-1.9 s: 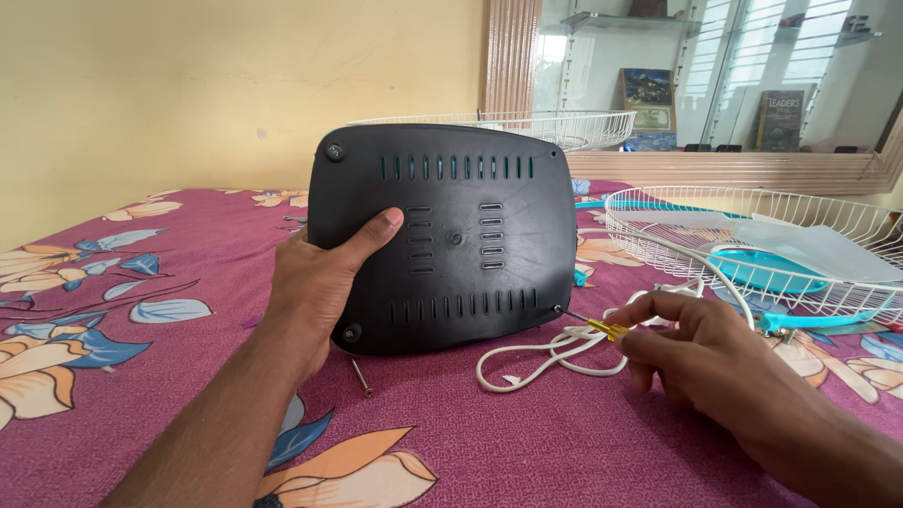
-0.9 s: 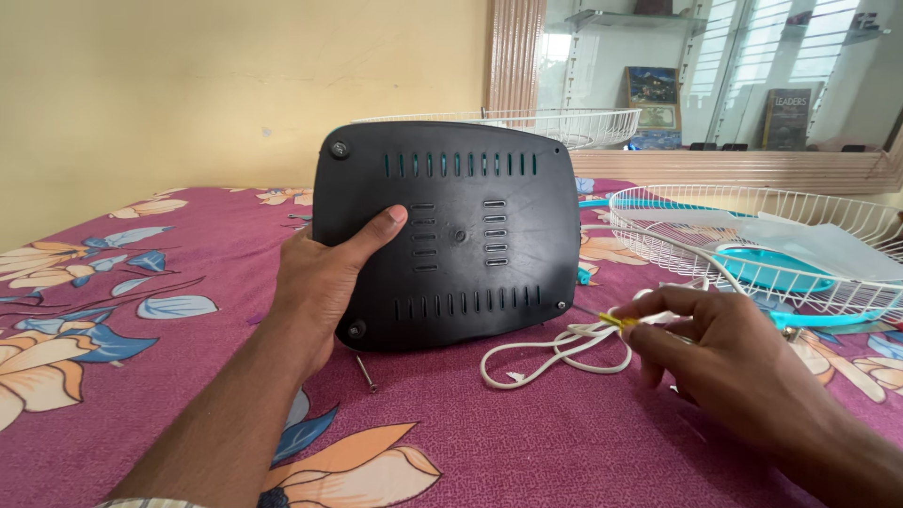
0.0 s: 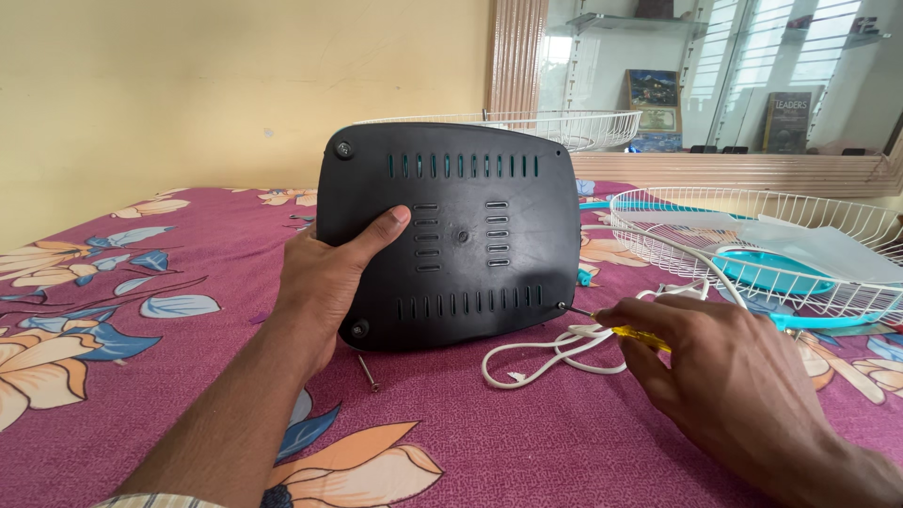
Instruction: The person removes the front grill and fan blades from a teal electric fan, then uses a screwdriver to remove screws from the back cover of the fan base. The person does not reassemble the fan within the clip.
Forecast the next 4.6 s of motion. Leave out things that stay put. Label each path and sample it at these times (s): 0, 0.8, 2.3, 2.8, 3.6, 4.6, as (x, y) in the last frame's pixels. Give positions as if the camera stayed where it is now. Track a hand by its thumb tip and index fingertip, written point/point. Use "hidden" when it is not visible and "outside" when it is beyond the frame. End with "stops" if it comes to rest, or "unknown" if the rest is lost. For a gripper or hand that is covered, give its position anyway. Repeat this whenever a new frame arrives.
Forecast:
yellow-handled screwdriver: (626, 333) (618, 330) (624, 286) (631, 306) (625, 315) (638, 308)
right hand: (631, 350)/(621, 328) (632, 328)/(626, 343) (636, 302)/(634, 291) (647, 302)/(647, 311) (631, 313)/(630, 319) (660, 306)/(656, 313)

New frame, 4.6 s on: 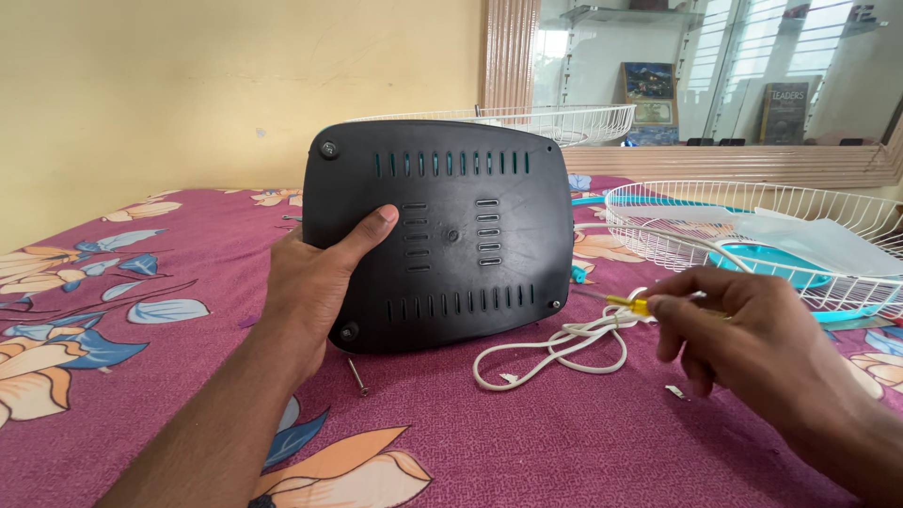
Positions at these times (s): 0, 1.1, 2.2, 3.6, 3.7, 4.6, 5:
yellow-handled screwdriver: (638, 306) (621, 319) (623, 324) (615, 325) (614, 322) (617, 319) (626, 320)
right hand: (660, 303)/(656, 310) (638, 330)/(636, 320) (641, 323)/(643, 334) (632, 326)/(635, 335) (631, 323)/(635, 334) (628, 325)/(639, 325) (625, 337)/(618, 319)

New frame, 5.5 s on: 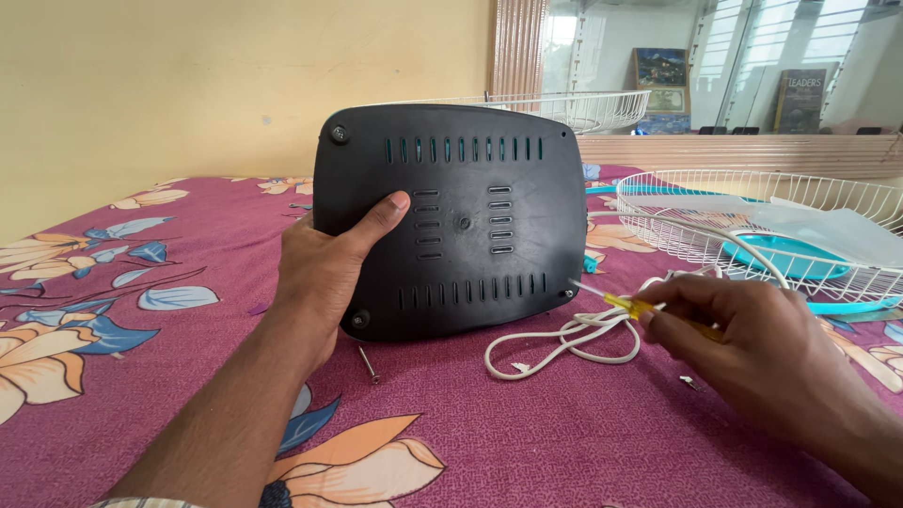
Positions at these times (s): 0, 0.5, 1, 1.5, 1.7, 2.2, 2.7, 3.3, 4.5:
yellow-handled screwdriver: (639, 309) (630, 319) (635, 311) (644, 307) (626, 340) (609, 368) stops
small silver screw: (569, 294) (568, 296) (568, 293) (563, 294) (563, 294) (563, 294) (572, 298) (564, 296) (606, 243)
left hand: (404, 206)/(388, 215) (406, 207)/(391, 214) (406, 208)/(389, 218) (402, 207)/(384, 214) (400, 204)/(384, 211) (403, 202)/(381, 202) (387, 184)/(358, 213) (365, 171)/(365, 207) (327, 158)/(264, 131)
right hand: (653, 320)/(652, 307) (649, 323)/(650, 330) (652, 316)/(653, 318) (638, 328)/(635, 297) (617, 355)/(604, 331) (612, 379)/(591, 353) (578, 300)/(604, 306) (568, 300)/(588, 312) (619, 253)/(614, 261)

